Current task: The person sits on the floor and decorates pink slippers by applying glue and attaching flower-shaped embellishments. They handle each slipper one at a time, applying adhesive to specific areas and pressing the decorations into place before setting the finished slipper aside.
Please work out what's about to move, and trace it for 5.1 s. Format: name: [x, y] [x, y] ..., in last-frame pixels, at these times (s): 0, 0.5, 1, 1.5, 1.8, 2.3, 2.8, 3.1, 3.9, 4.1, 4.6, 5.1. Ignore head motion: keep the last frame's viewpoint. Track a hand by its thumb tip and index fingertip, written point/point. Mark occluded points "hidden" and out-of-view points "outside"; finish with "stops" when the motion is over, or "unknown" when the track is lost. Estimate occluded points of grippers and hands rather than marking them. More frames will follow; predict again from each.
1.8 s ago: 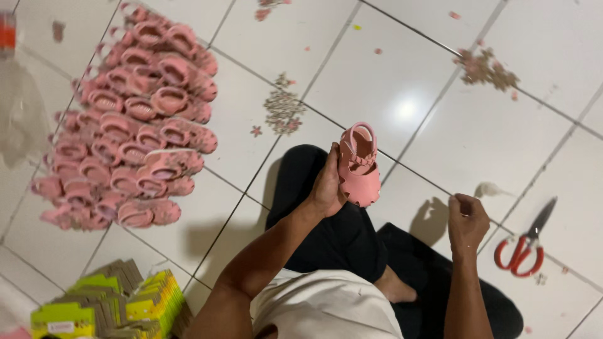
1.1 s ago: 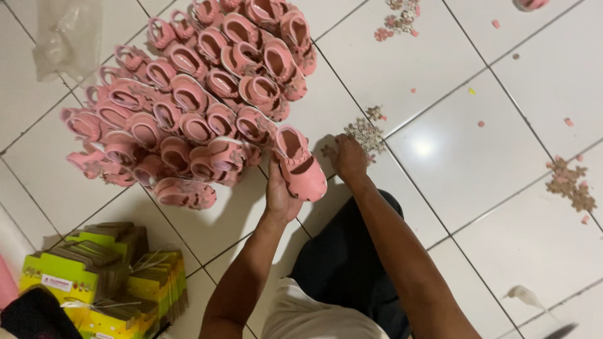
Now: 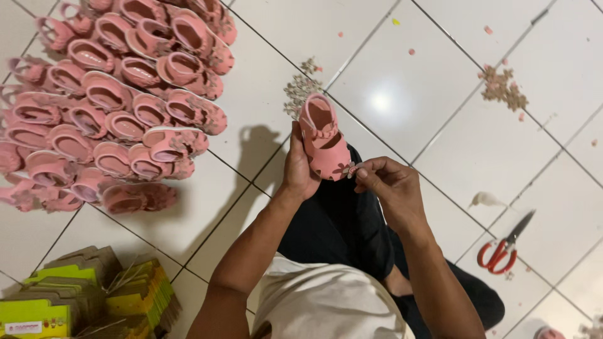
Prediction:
pink toddler slipper: [325, 138] [416, 202] [461, 250] [461, 251] [458, 255] [464, 287] [465, 292] [451, 281] [430, 273] [426, 267] [442, 242] [439, 239]
grey and pink flower embellishment: [350, 169] [417, 241] [460, 279] [462, 278] [450, 275] [452, 292] [453, 310] [438, 297] hidden hidden hidden hidden
left hand: [295, 126]/[327, 120] [398, 178]/[423, 183] [454, 223]/[470, 229] [458, 225]/[471, 233] [461, 226]/[472, 243] [476, 254]/[469, 269] [475, 257]/[473, 274] [464, 250]/[463, 270] [441, 243]/[441, 258] [439, 238]/[440, 253] [441, 222]/[440, 215] [429, 205]/[437, 217]
right hand: [361, 171]/[358, 172] [428, 250]/[426, 248] [469, 290]/[468, 288] [469, 284]/[467, 285] [481, 297]/[484, 289] [453, 311]/[451, 307] [458, 324]/[455, 303] [445, 309]/[438, 300] [423, 288]/[415, 293] [422, 284]/[412, 288] [432, 258]/[447, 250] [438, 274]/[464, 261]

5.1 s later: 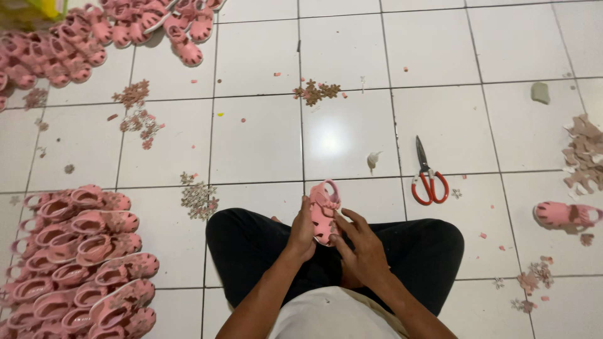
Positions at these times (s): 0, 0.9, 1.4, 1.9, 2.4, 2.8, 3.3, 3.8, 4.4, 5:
pink toddler slipper: [324, 214] [313, 195] [315, 181] [316, 204] [316, 212] [316, 215] [320, 215] [320, 215] [320, 214] [315, 203]
small white glue bottle: [373, 159] [373, 159] [373, 173] [386, 206] [362, 218] [360, 219] [362, 218] [365, 217] [365, 216] [376, 172]
grey and pink flower embellishment: hidden [317, 206] [330, 190] [335, 210] [334, 218] [335, 220] [339, 221] [340, 221] [340, 221] [332, 208]
left hand: [304, 197]/[327, 199] [289, 179]/[320, 182] [295, 169]/[314, 167] [304, 194]/[307, 186] [302, 204]/[304, 194] [303, 206]/[305, 195] [308, 206]/[309, 196] [309, 205]/[311, 196] [309, 204]/[311, 198] [302, 193]/[305, 191]
right hand: [333, 238]/[335, 215] [366, 170]/[383, 159] [365, 173]/[371, 172] [385, 214]/[386, 200] [363, 223]/[366, 209] [360, 223]/[364, 211] [363, 223]/[366, 213] [365, 222]/[368, 210] [365, 221]/[369, 208] [372, 177]/[379, 173]

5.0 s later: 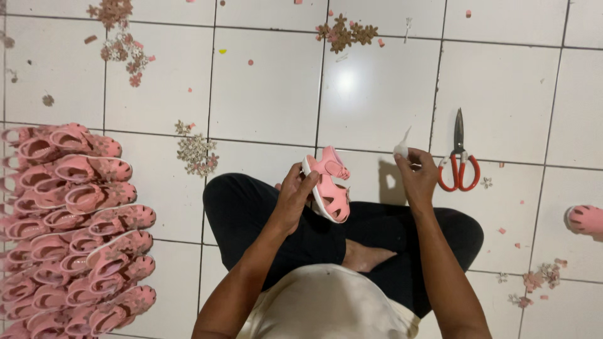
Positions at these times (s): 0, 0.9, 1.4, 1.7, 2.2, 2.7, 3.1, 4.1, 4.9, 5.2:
pink toddler slipper: [328, 186] [338, 198] [352, 213] [354, 213] [362, 213] [265, 192] [195, 192] [195, 186] [241, 211] [248, 219]
small white glue bottle: [402, 150] [393, 132] stops
grey and pink flower embellishment: [347, 193] [352, 209] [364, 224] [367, 228] [380, 226] [285, 195] [213, 188] [213, 182] [263, 216] [270, 224]
grey and pink flower embellishment: hidden hidden hidden hidden hidden hidden hidden [193, 142] [250, 202] [252, 208]
left hand: [315, 174]/[317, 166] [326, 183]/[333, 176] [346, 196]/[353, 187] [346, 198]/[353, 190] [351, 198]/[353, 192] [241, 189]/[253, 175] [170, 198]/[182, 184] [170, 190]/[183, 177] [221, 210]/[229, 193] [230, 220]/[235, 196]
right hand: [397, 155]/[405, 151] [373, 225]/[378, 219] [372, 220]/[377, 220] [374, 222]/[378, 219] [382, 220]/[384, 213] [314, 164]/[317, 154] [210, 137]/[208, 125] [197, 140]/[197, 140] [257, 202]/[260, 199] [258, 208]/[265, 204]

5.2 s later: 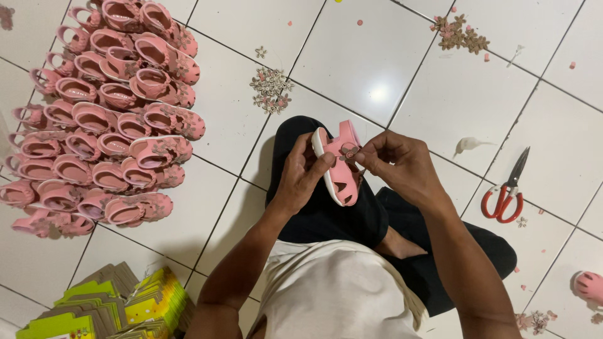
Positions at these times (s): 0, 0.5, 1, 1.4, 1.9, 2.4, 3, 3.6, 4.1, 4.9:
pink toddler slipper: [339, 164] [339, 166] [341, 167] [343, 170] [352, 178] [355, 183] [357, 167] [367, 158] [402, 153] [396, 167]
small white glue bottle: [467, 144] [467, 144] [467, 144] [467, 144] [467, 144] [467, 144] [467, 144] [467, 144] [465, 150] [439, 207]
grey and pink flower embellishment: [361, 176] [361, 177] [361, 179] [362, 183] hidden hidden [371, 184] [369, 169] [403, 169] [395, 182]
grey and pink flower embellishment: [350, 153] [350, 156] [353, 158] [356, 161] [361, 170] [367, 180] [356, 151] [356, 141] [393, 135] [388, 147]
left hand: [330, 156]/[328, 138] [333, 160]/[329, 137] [338, 162]/[331, 138] [338, 163]/[333, 143] [348, 174]/[343, 148] [352, 176]/[349, 153] [338, 147]/[359, 144] [349, 134]/[373, 139] [386, 125]/[411, 139] [383, 140]/[409, 151]
right hand: [360, 156]/[363, 155] [361, 156]/[367, 159] [363, 154]/[370, 161] [373, 157]/[377, 148] [361, 170]/[360, 169] [370, 178]/[365, 176] [412, 167]/[407, 154] [425, 184]/[435, 178] [461, 144]/[469, 150] [438, 214]/[440, 202]

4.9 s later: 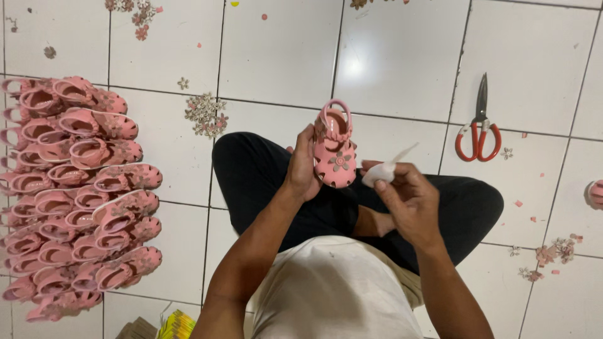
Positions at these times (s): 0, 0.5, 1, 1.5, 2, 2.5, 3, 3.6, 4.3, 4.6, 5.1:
pink toddler slipper: [334, 146] [338, 135] [335, 138] [331, 139] [334, 138] [334, 140] [335, 140] [331, 140] [324, 131] [324, 119] [326, 125]
small white glue bottle: [380, 174] [409, 193] [418, 198] [396, 197] [389, 195] [391, 197] [392, 195] [392, 192] [412, 125] [412, 100] [404, 106]
grey and pink flower embellishment: [339, 161] [341, 153] [333, 162] [326, 165] [328, 166] [328, 168] [328, 167] [325, 167] [318, 154] [320, 142] [321, 146]
grey and pink flower embellishment: [318, 130] [321, 118] [315, 123] [305, 125] [307, 124] [308, 125] [307, 126] [304, 127] [298, 118] [300, 109] [303, 112]
left hand: [310, 126]/[342, 126] [311, 121]/[341, 120] [309, 127]/[332, 117] [308, 130]/[339, 130] [320, 136]/[333, 130] [316, 135]/[337, 129] [312, 133]/[337, 128] [308, 131]/[336, 126] [302, 119]/[329, 116] [306, 108]/[329, 107] [313, 116]/[332, 112]
right hand: [379, 182]/[378, 169] [411, 198]/[409, 186] [417, 201]/[422, 194] [399, 200]/[416, 198] [390, 194]/[413, 196] [391, 193]/[404, 192] [392, 192]/[408, 193] [390, 191]/[402, 186] [408, 131]/[414, 125] [404, 98]/[416, 98] [400, 145]/[412, 136]

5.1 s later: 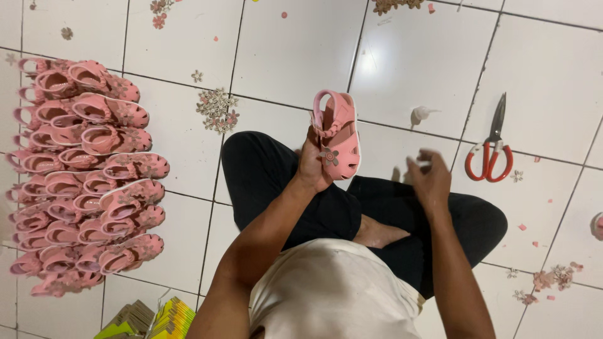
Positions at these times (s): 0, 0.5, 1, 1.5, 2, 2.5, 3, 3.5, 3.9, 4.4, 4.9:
pink toddler slipper: [336, 136] [336, 145] [428, 186] [492, 252] [484, 241] [478, 241] [494, 245] [496, 244] [491, 243] [490, 243] [482, 252]
grey and pink flower embellishment: [329, 156] [328, 164] [405, 199] [473, 257] [466, 247] [459, 248] [473, 253] [471, 256] [465, 258] [465, 259] [456, 260]
grey and pink flower embellishment: [314, 121] [379, 157] [441, 192] [501, 226] [491, 214] [485, 215] hidden hidden hidden hidden hidden
grey and pink flower embellishment: hidden hidden hidden [576, 294] [573, 307] [547, 312] [544, 300] [509, 276] [497, 274] [494, 275] [492, 284]
left hand: [324, 126]/[343, 123] [316, 134]/[334, 138] [427, 175]/[440, 189] [503, 230]/[508, 246] [493, 217]/[498, 237] [486, 222]/[489, 237] [500, 223]/[509, 241] [497, 216]/[512, 239] [490, 214]/[507, 231] [492, 214]/[504, 231] [489, 224]/[498, 243]
right hand: [409, 160]/[422, 152] [397, 207]/[402, 196] [498, 284]/[505, 282] [571, 297]/[597, 298] [576, 314]/[577, 315] [557, 318]/[554, 309] [549, 311]/[543, 303] [519, 286]/[511, 283] [505, 283]/[500, 285] [501, 280]/[499, 284] [494, 287]/[515, 279]

